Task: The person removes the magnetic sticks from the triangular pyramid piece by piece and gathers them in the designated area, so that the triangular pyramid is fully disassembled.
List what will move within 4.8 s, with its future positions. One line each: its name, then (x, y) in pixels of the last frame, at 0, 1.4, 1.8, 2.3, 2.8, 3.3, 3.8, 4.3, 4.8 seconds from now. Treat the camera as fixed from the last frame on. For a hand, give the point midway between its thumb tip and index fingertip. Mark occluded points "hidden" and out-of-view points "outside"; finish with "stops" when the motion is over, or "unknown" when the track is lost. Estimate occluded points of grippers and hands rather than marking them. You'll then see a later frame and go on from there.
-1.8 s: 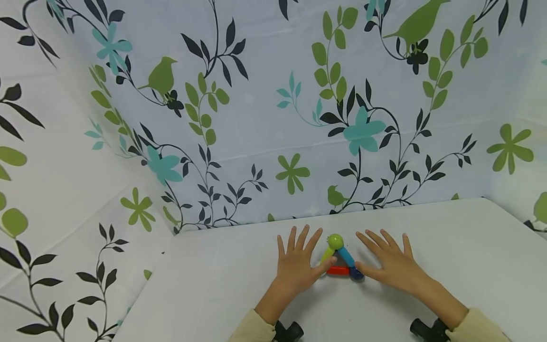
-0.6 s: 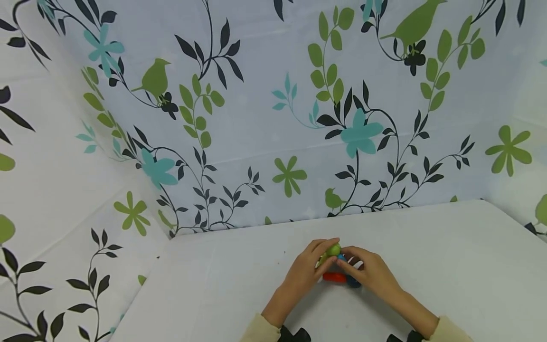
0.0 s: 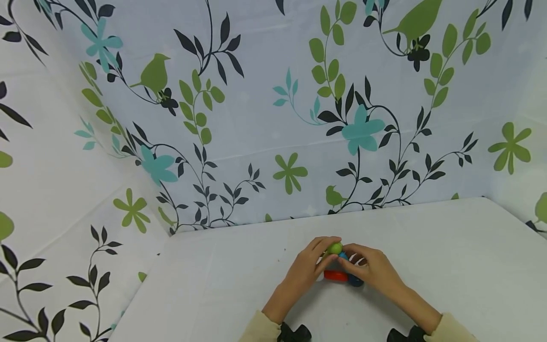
green ball: (335, 248) (307, 237) (304, 241) (305, 247) (306, 250) (306, 250) (308, 250) stops
lime green magnetic stick: (326, 256) (313, 256) (312, 258) (315, 261) (316, 263) (316, 263) (317, 263) (321, 266) (321, 266)
white ball: (320, 276) (320, 276) (319, 275) (325, 276) (326, 277) (326, 277) (328, 278) (333, 280) (333, 280)
red magnetic stick: hidden (321, 242) (320, 244) (322, 247) (323, 249) (323, 249) (324, 250) (328, 251) (328, 252)
light blue magnetic stick: (344, 257) (352, 252) (355, 251) (363, 252) (366, 256) (367, 256) (371, 259) stops
light blue magnetic stick: hidden (327, 260) (328, 259) (333, 261) (334, 261) (334, 261) (336, 262) (337, 267) (338, 259)
red magnetic stick: (335, 276) (335, 276) (339, 275) (344, 275) (345, 276) (345, 276) (348, 277) stops
dark blue ball: hidden (335, 246) (336, 246) (339, 247) (340, 247) (340, 247) (342, 248) (346, 252) hidden
dark blue ball: (355, 279) (355, 279) (359, 275) (365, 275) (365, 276) (365, 276) (366, 278) hidden hidden
left hand: (333, 248) (304, 234) (301, 237) (303, 244) (303, 246) (303, 246) (306, 247) (308, 250) (308, 251)
right hand: (334, 256) (344, 249) (346, 248) (352, 249) (354, 254) (356, 251) (346, 248) (331, 254) (320, 253)

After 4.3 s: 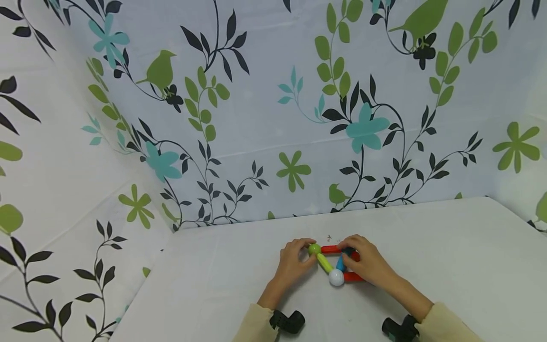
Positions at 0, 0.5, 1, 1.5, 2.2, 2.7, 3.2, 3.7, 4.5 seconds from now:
red magnetic stick: (356, 256) hidden hidden hidden hidden hidden hidden hidden (366, 261)
left hand: (311, 248) (311, 248) (311, 249) (312, 247) (313, 248) (311, 251) (308, 255) (309, 257) (311, 259)
right hand: (335, 252) (323, 251) (317, 248) (317, 249) (318, 249) (318, 251) (318, 252) (318, 255) (314, 267)

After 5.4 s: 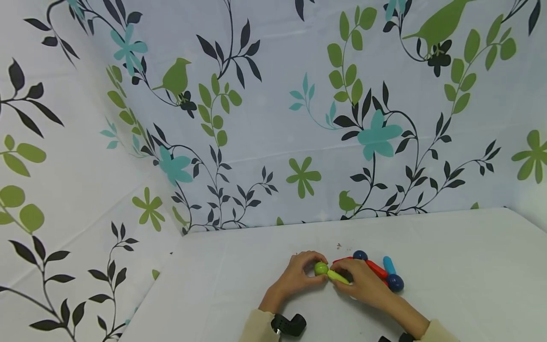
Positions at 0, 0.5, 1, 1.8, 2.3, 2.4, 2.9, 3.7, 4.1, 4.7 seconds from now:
green ball: (320, 269) (318, 266) (316, 259) (304, 250) stops
left hand: (322, 269) (320, 266) (317, 260) (304, 248) (303, 248) (302, 249) (303, 249) (308, 248) (327, 262) (342, 288)
right hand: (325, 276) (326, 275) (326, 276) (326, 275) (334, 280) (335, 281) (344, 292) (346, 294) stops

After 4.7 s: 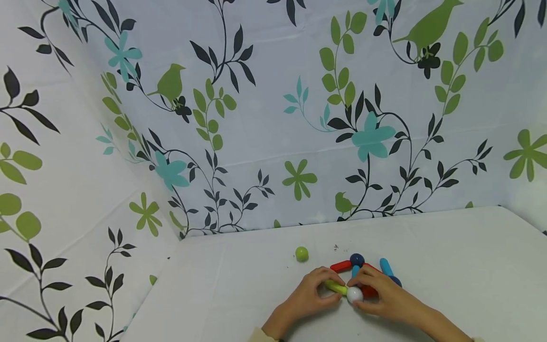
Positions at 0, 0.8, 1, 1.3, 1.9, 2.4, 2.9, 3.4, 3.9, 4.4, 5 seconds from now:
lime green magnetic stick: (337, 287) (330, 292) (331, 291) (331, 292) (326, 283) (303, 264) (282, 255) stops
left hand: (338, 289) (339, 293) (339, 290) (337, 291) (331, 282) (308, 263) (287, 252) (285, 259) (285, 258) (284, 251) (296, 252)
right hand: (344, 296) (344, 295) (344, 296) (344, 295) (344, 295) (345, 294) (345, 295) (344, 295) (344, 296) (344, 298) (353, 287)

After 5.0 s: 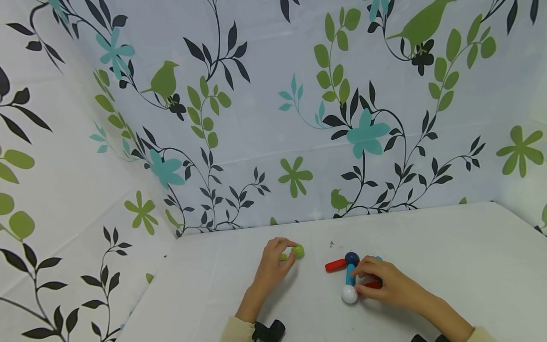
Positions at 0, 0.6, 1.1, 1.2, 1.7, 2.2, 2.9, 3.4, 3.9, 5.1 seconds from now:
white ball: (349, 294) (348, 295) (346, 294) (344, 294) (341, 295) (340, 296) (338, 295) (334, 291) (317, 275) (298, 265)
red magnetic stick: (371, 286) (368, 288) (366, 289) (364, 290) (362, 295) stops
left hand: (292, 249) (312, 263) (327, 275) (330, 276) (343, 295) (342, 294) (341, 296) (338, 292) (320, 275) (296, 264)
right hand: (348, 283) (352, 289) (350, 291) (350, 292) (346, 297) (343, 293) (342, 294) (344, 292) (345, 292) (352, 273)

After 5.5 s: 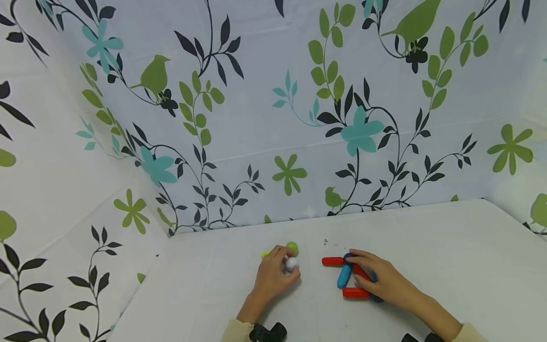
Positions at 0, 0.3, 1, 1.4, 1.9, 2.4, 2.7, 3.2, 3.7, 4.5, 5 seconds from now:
red magnetic stick: (332, 261) (334, 266) (334, 272) (334, 277) (331, 280) (331, 283) (330, 284) stops
light blue magnetic stick: (344, 276) (346, 283) (346, 289) (347, 293) (345, 297) (345, 300) stops
red magnetic stick: (356, 293) (358, 300) (359, 307) (360, 313) (361, 316) (361, 319) stops
red magnetic stick: (361, 273) (361, 277) (368, 291) (367, 294) (367, 297) (366, 298) (366, 300) stops
dark blue ball: (349, 258) (353, 265) (353, 271) (352, 274) (350, 277) (349, 279) stops
dark blue ball: (376, 297) (379, 302) (382, 308) (384, 312) (384, 314) (383, 315) stops
left hand: (291, 261) (292, 261) (291, 255) (299, 253) (312, 262) (325, 275) (332, 280) stops
right hand: (344, 269) (346, 270) (345, 271) (344, 272) (342, 275) (341, 276) stops

